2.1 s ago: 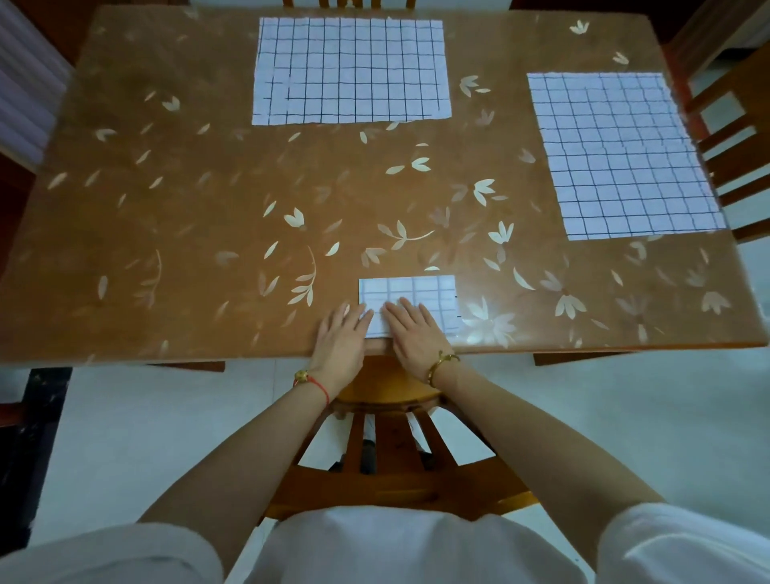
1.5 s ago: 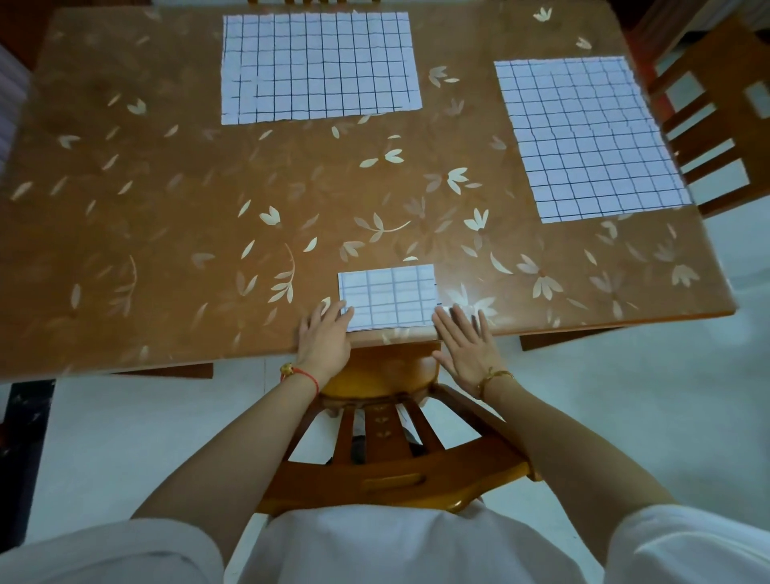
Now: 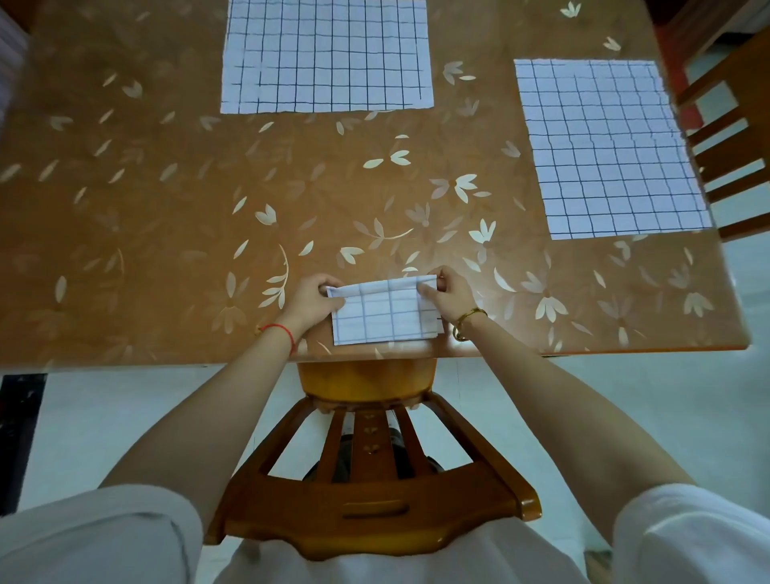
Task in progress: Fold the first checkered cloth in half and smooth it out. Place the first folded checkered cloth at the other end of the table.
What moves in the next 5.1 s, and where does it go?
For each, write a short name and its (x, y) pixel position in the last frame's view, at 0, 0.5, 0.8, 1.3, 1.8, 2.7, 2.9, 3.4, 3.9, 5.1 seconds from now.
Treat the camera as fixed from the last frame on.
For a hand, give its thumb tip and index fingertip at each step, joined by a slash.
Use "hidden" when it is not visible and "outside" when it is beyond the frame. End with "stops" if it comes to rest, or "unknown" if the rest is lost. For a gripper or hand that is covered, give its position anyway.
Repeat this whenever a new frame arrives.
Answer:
white checkered cloth: (385, 311) (360, 325) (324, 365) (169, 502) outside outside outside outside outside outside
left hand: (340, 300)/(340, 287) (308, 306)/(309, 301) (255, 356)/(261, 354) (97, 572)/(70, 541) outside outside outside outside outside outside
right hand: (422, 286)/(429, 285) (404, 295)/(399, 304) (368, 339)/(361, 336) (221, 443)/(214, 436) outside outside outside outside outside outside

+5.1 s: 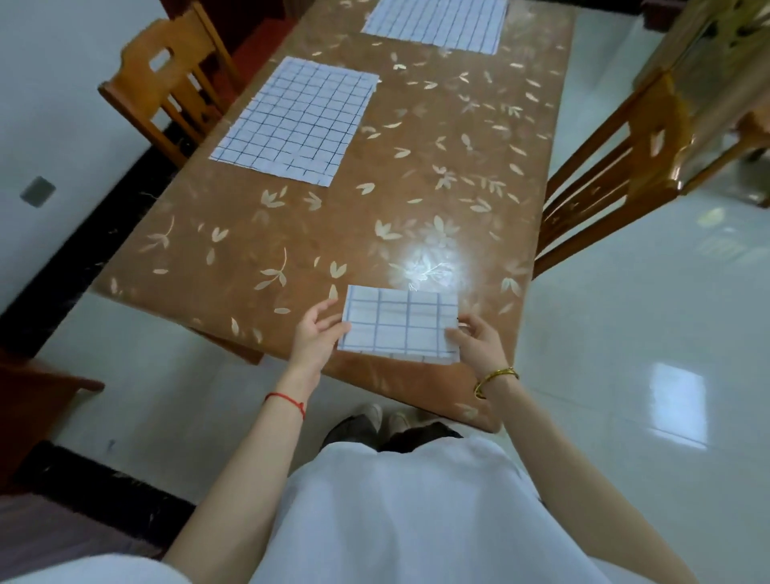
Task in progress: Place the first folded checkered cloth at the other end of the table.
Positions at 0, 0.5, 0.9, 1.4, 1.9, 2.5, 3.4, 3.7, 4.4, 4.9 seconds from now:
white checkered cloth: (401, 323) (409, 342) (410, 346) (411, 351) stops
left hand: (350, 324)/(337, 301) (363, 347)/(371, 309) (362, 348)/(377, 325) (359, 356)/(373, 339) (359, 351)/(363, 333) (357, 357)/(360, 337) (321, 307)/(324, 293) (339, 284)/(345, 271) (501, 328)/(512, 315) (686, 407)/(690, 392)
right hand: (449, 332)/(446, 322) (444, 363)/(454, 347) (448, 371)/(458, 357) (450, 374)/(463, 358) (458, 377)/(461, 366) (458, 377)/(458, 373) (437, 313)/(428, 309) (452, 305)/(445, 302) (583, 423)/(571, 412) outside

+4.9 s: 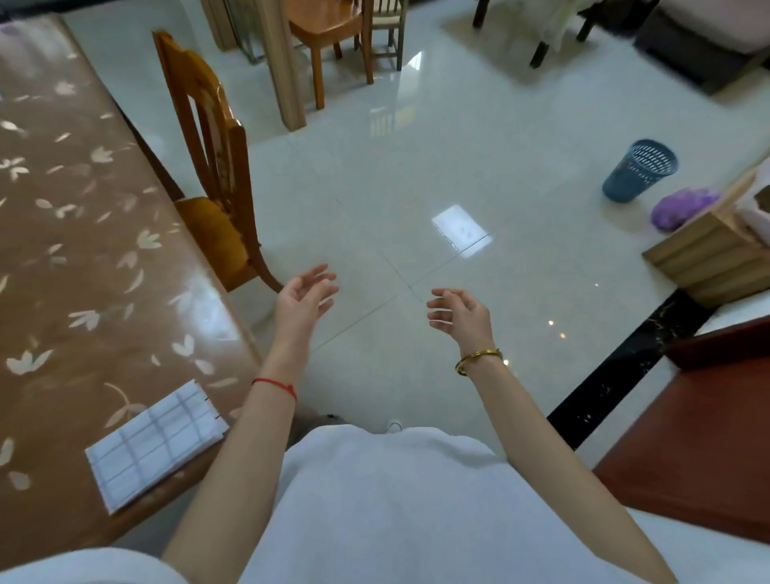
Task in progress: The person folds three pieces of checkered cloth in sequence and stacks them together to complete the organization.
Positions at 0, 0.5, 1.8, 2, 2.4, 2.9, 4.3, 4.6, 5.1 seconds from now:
left hand: (327, 284)/(326, 270) (363, 214)/(362, 204) outside outside outside outside outside outside outside
right hand: (446, 298)/(434, 297) (459, 229)/(447, 228) outside outside outside outside outside outside outside

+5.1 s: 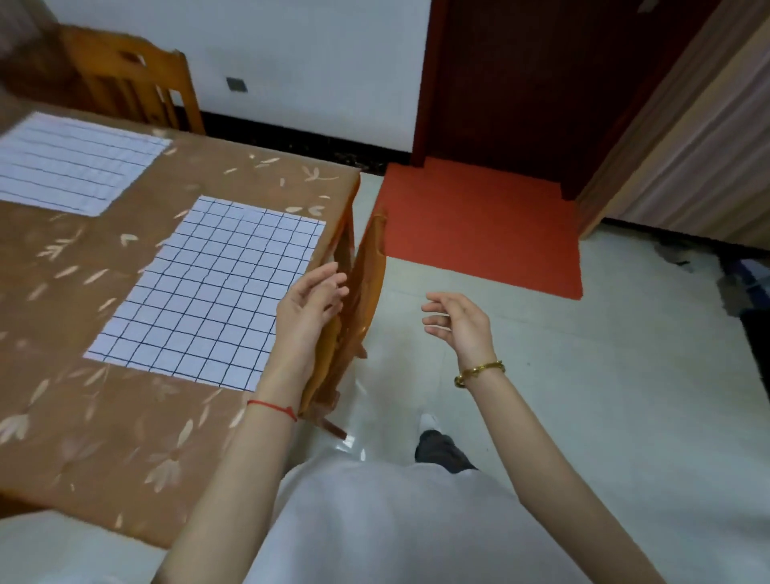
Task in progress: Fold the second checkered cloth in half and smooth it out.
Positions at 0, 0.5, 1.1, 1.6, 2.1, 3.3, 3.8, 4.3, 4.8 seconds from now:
white checkered cloth: (219, 287) (219, 287) (219, 287) (219, 287) (219, 287) (219, 287) (233, 281) (215, 287) (132, 238)
left hand: (336, 282)/(338, 268) (351, 229)/(343, 223) (285, 266)/(273, 264) (203, 294)/(186, 300) (182, 345)/(167, 349) (225, 366)/(211, 386) (226, 371)/(223, 378) (137, 351)/(136, 362) outside
right hand: (441, 301)/(429, 300) (438, 210)/(429, 214) (342, 203)/(335, 213) (259, 216)/(255, 225) (190, 249)/(189, 258) (109, 349)/(82, 353) (113, 330)/(114, 331) (108, 237)/(99, 242) (63, 92)/(93, 96)

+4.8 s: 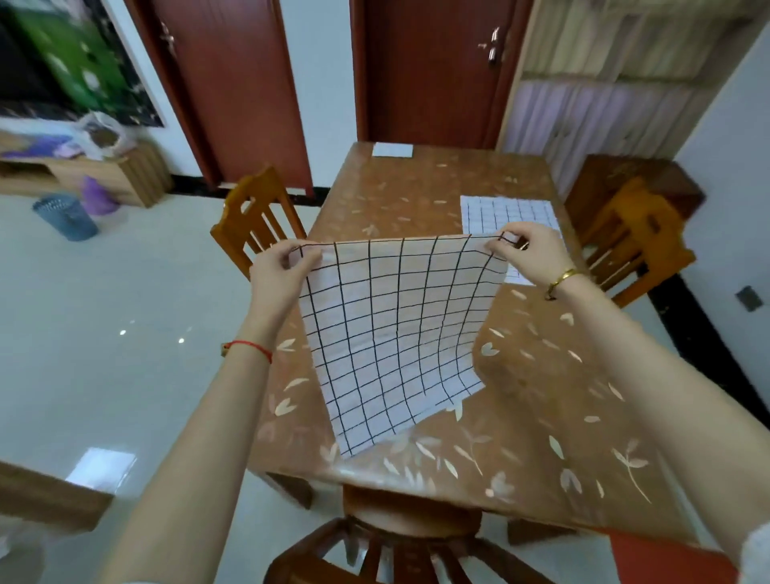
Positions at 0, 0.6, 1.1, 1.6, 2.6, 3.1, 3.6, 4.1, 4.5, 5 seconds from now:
white checkered cloth: (397, 331) (413, 295) (424, 325) (431, 344) (425, 342) (420, 363) (420, 373) (421, 377) stops
left hand: (319, 247)/(321, 248) (321, 173)/(325, 175) (345, 180)/(347, 181) (361, 216)/(361, 216) (365, 288)/(370, 293) (354, 365)/(345, 361) (357, 395)/(349, 397) (352, 407)/(342, 398) (357, 410)/(340, 401) (357, 409)/(345, 406)
right hand: (489, 243)/(504, 257) (538, 214)/(553, 228) (549, 219)/(573, 237) (538, 233)/(554, 247) (498, 297)/(496, 302) (499, 368)/(497, 365) (507, 404)/(504, 404) (502, 417)/(504, 421) (495, 426)/(504, 444) (492, 418)/(491, 421)

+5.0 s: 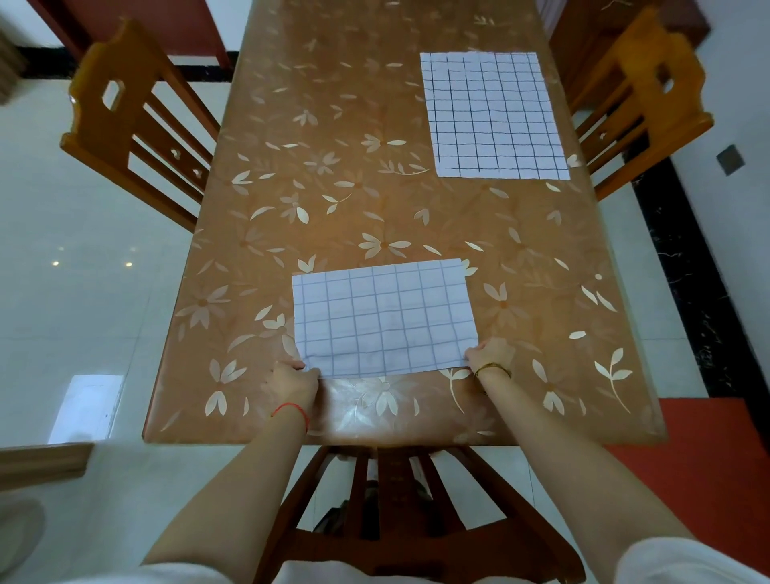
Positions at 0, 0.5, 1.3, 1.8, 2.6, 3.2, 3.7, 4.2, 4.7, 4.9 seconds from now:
white checkered cloth: (384, 319) (390, 329) (402, 369) stops
left hand: (318, 369)/(304, 365) (313, 375)/(304, 378) (305, 409)/(295, 410) (335, 353)/(334, 319) (335, 346)/(330, 310) (336, 348)/(330, 312) (325, 341)/(313, 312) (317, 314)/(312, 300) (317, 311)/(316, 306) (322, 311)/(318, 313)
right hand: (472, 354)/(471, 359) (482, 374)/(490, 374) (497, 402)/(507, 418) (404, 343)/(403, 315) (355, 333)/(349, 304) (468, 336)/(482, 310) (422, 335)/(411, 307) (417, 343)/(404, 308) stops

